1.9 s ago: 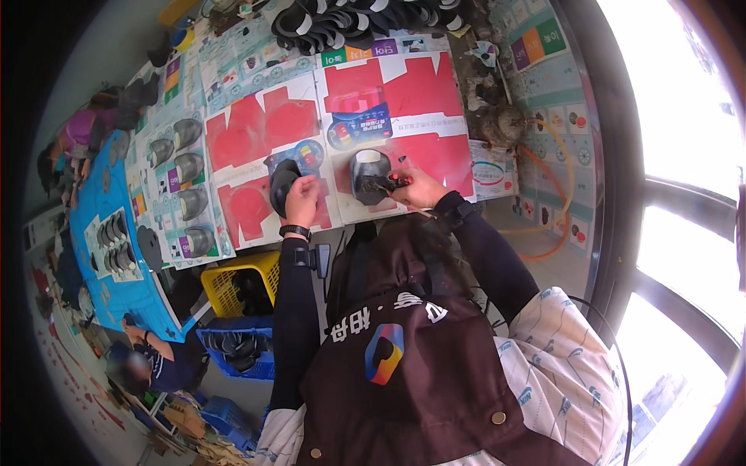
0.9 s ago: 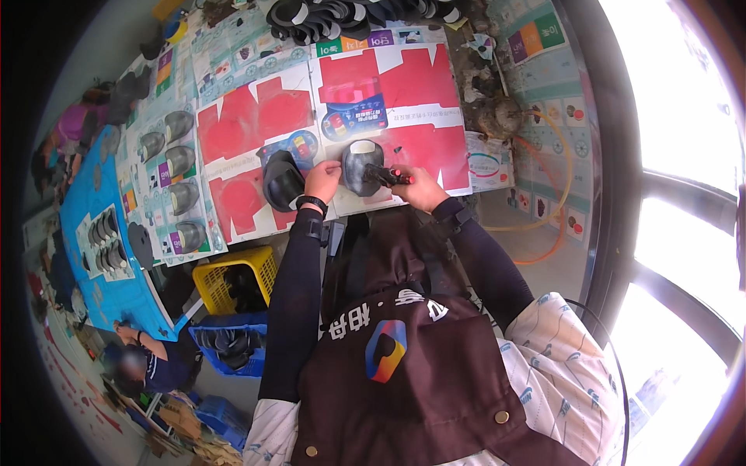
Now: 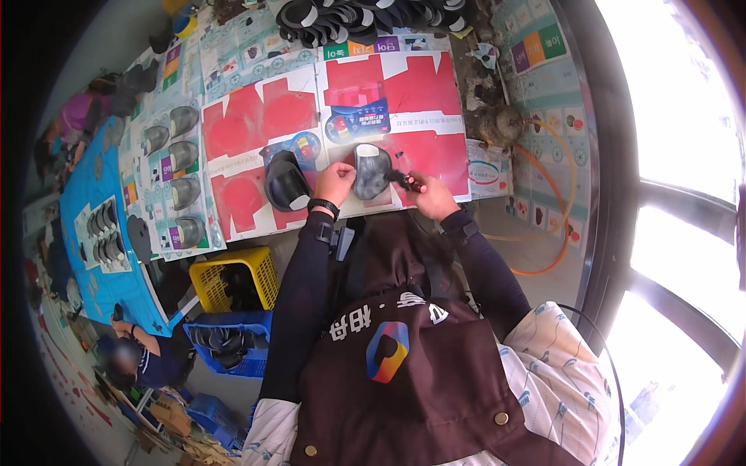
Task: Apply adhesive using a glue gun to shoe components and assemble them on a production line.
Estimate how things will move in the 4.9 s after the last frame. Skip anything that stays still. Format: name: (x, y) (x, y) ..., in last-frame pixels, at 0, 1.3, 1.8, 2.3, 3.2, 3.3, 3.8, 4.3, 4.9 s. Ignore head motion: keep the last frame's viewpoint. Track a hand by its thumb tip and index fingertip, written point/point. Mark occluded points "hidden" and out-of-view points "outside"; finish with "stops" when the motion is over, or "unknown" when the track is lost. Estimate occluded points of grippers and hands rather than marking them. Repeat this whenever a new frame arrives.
black glue spray gun with red knobs: (404, 181) hidden hidden hidden hidden hidden hidden hidden (484, 179)
black shoe toe cap with white patch: (371, 171) (332, 209) (317, 211) (312, 207) (267, 260) (236, 289) (159, 248) (164, 165) (156, 172)
left hand: (354, 171)/(351, 171) (297, 220)/(297, 221) (284, 230)/(287, 231) (280, 230)/(281, 230) (241, 283)/(243, 284) (218, 307)/(218, 303) (156, 257)/(160, 256) (168, 178)/(162, 180) (289, 188)/(270, 173)
right hand: (409, 192)/(410, 184) (473, 146)/(486, 149) (478, 151)/(481, 151) (468, 155)/(476, 157) (435, 110)/(436, 110) (406, 159)/(410, 159) (407, 199)/(417, 197) (429, 261)/(439, 263) (463, 234)/(470, 236)

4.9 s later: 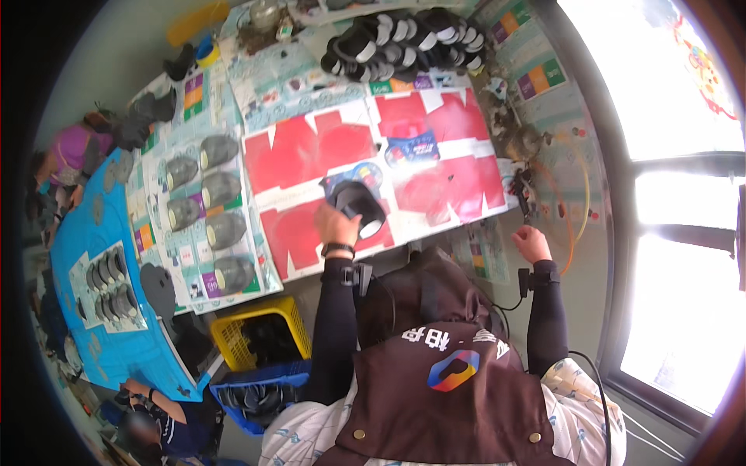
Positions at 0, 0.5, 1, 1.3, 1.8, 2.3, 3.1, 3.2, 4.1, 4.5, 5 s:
black glue spray gun with red knobs: (521, 189) (519, 184) (518, 182) (521, 193) (467, 184) (465, 184) (478, 194) (478, 191) (451, 179) (439, 182) (434, 183)
black shoe toe cap with white patch: (359, 210) (355, 202) (421, 213) (424, 202) (426, 202) (426, 203) (430, 202) (429, 202) (421, 205) stops
left hand: (354, 218)/(333, 205) (375, 217)/(373, 210) (409, 214)/(398, 208) (411, 204)/(400, 202) (410, 209)/(400, 205) (412, 209)/(403, 203) (414, 208)/(406, 201) (413, 207)/(405, 201) (377, 222)/(375, 219) (375, 226)/(374, 223) (372, 229)/(372, 226)
right hand: (513, 236)/(517, 237) (512, 209)/(522, 193) (514, 206)/(524, 188) (520, 208)/(519, 194) (469, 198)/(466, 190) (468, 196)/(467, 190) (482, 207)/(478, 200) (481, 206)/(477, 199) (457, 192)/(453, 186) (445, 194)/(442, 187) (442, 197)/(431, 188)

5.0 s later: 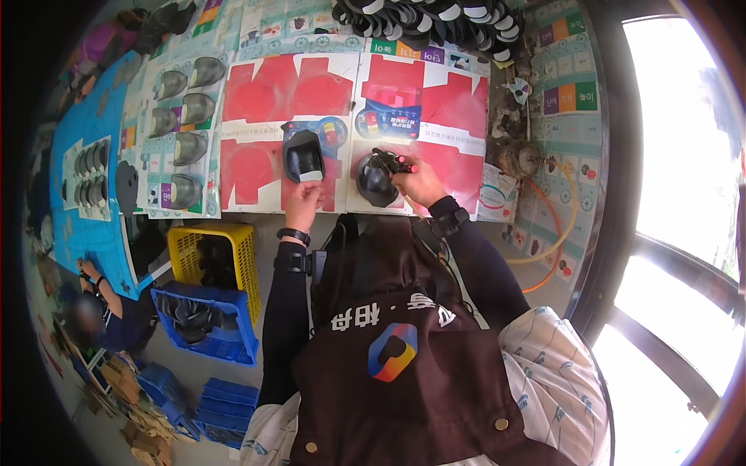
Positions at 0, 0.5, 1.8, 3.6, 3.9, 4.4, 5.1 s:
black glue spray gun with red knobs: (392, 162) (396, 174) (412, 199) (498, 198) (489, 189) (483, 203) (483, 203)
black shoe toe cap with white patch: (377, 181) (377, 181) (384, 178) (360, 196) (176, 204) (162, 156) (158, 159)
left hand: (318, 188)/(320, 185) (321, 182)/(323, 178) (360, 174)/(360, 171) (325, 192)/(324, 195) (166, 226)/(168, 221) (155, 178)/(154, 175) (328, 165)/(339, 156)
right hand: (396, 180)/(391, 166) (401, 188)/(399, 177) (415, 209)/(413, 199) (481, 196)/(488, 199) (475, 194)/(494, 186) (453, 237)/(467, 224) (447, 266)/(455, 257)

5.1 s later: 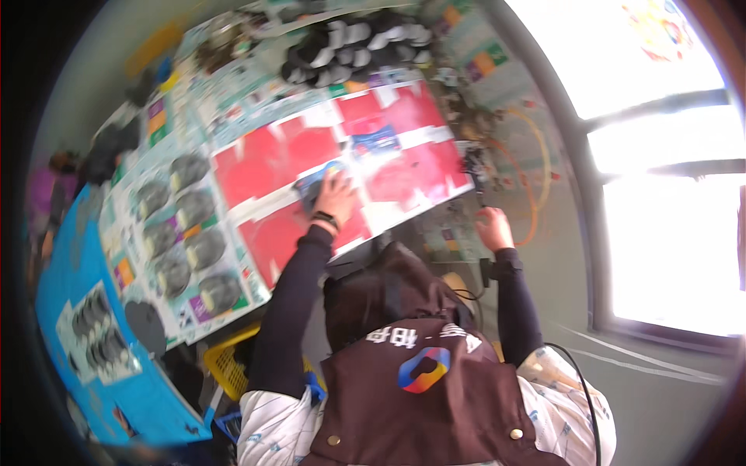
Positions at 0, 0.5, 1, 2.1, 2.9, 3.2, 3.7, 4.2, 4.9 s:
black glue spray gun with red knobs: (473, 165) (473, 161) (471, 164) (434, 159) (433, 156) (446, 165) (446, 158) (441, 166) (421, 158)
black shoe toe cap with white patch: (319, 195) (365, 201) (391, 193) (401, 187) (405, 184) (410, 182) (415, 178) stops
left hand: (348, 200)/(352, 190) (353, 207)/(344, 199) (377, 201)/(367, 201) (380, 200)/(373, 198) (378, 200)/(372, 197) (381, 199)/(376, 196) (382, 197)/(377, 196) (376, 199)/(371, 197) (344, 217)/(342, 215)
right hand: (478, 224)/(479, 214) (463, 179)/(475, 165) (467, 181)/(463, 168) (433, 175)/(428, 168) (435, 172)/(427, 162) (447, 179)/(438, 172) (449, 175)/(441, 166) (443, 179)/(433, 171) (422, 176)/(415, 168)

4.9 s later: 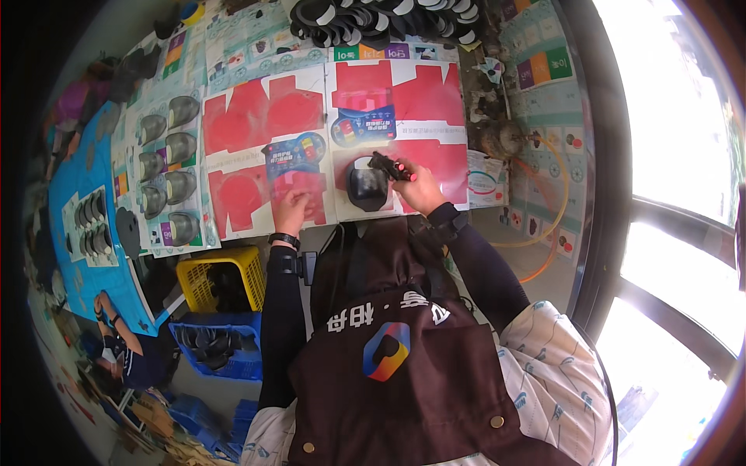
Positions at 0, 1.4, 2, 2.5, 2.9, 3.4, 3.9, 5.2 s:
black glue spray gun with red knobs: (389, 167) (407, 183) (390, 169) (384, 183) (386, 182) (374, 184) (389, 187) (412, 185)
left hand: (308, 193)/(309, 190) (295, 207)/(294, 200) (297, 213)/(300, 209) (294, 214)/(297, 210) (296, 208)/(299, 204) (303, 199)/(305, 195) (307, 198)/(309, 195) (358, 185)/(358, 183)
right hand: (395, 184)/(394, 171) (395, 184)/(395, 174) (392, 185)/(394, 172) (389, 197)/(382, 184) (394, 197)/(390, 188) (384, 197)/(378, 181) (402, 200)/(393, 189) (419, 199)/(416, 191)

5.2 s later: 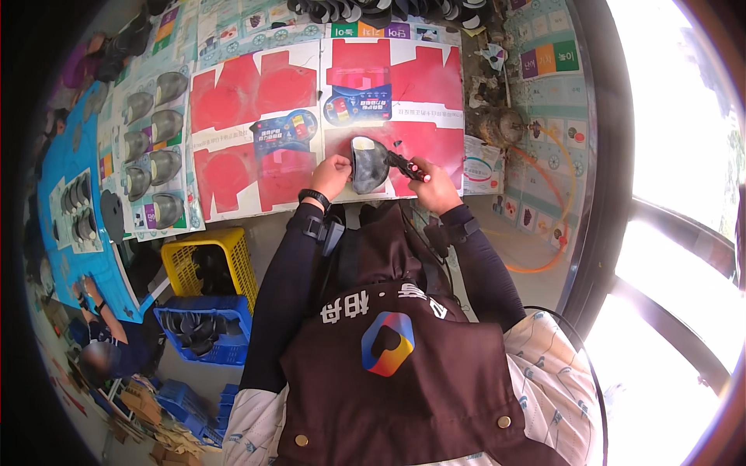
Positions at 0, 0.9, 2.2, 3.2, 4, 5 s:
black glue spray gun with red knobs: (406, 167) (434, 166) hidden hidden hidden hidden
black shoe toe cap with white patch: (368, 164) (370, 165) (136, 247) (139, 215) stops
left hand: (348, 166)/(347, 165) (338, 167)/(337, 170) (144, 263)/(145, 262) (166, 225)/(169, 220) (170, 221)/(168, 220) (161, 220)/(161, 213)
right hand: (413, 181)/(409, 173) (433, 188)/(435, 170) (431, 171)/(438, 160) (342, 210)/(344, 197) (325, 196)/(325, 183) (302, 205)/(302, 192)

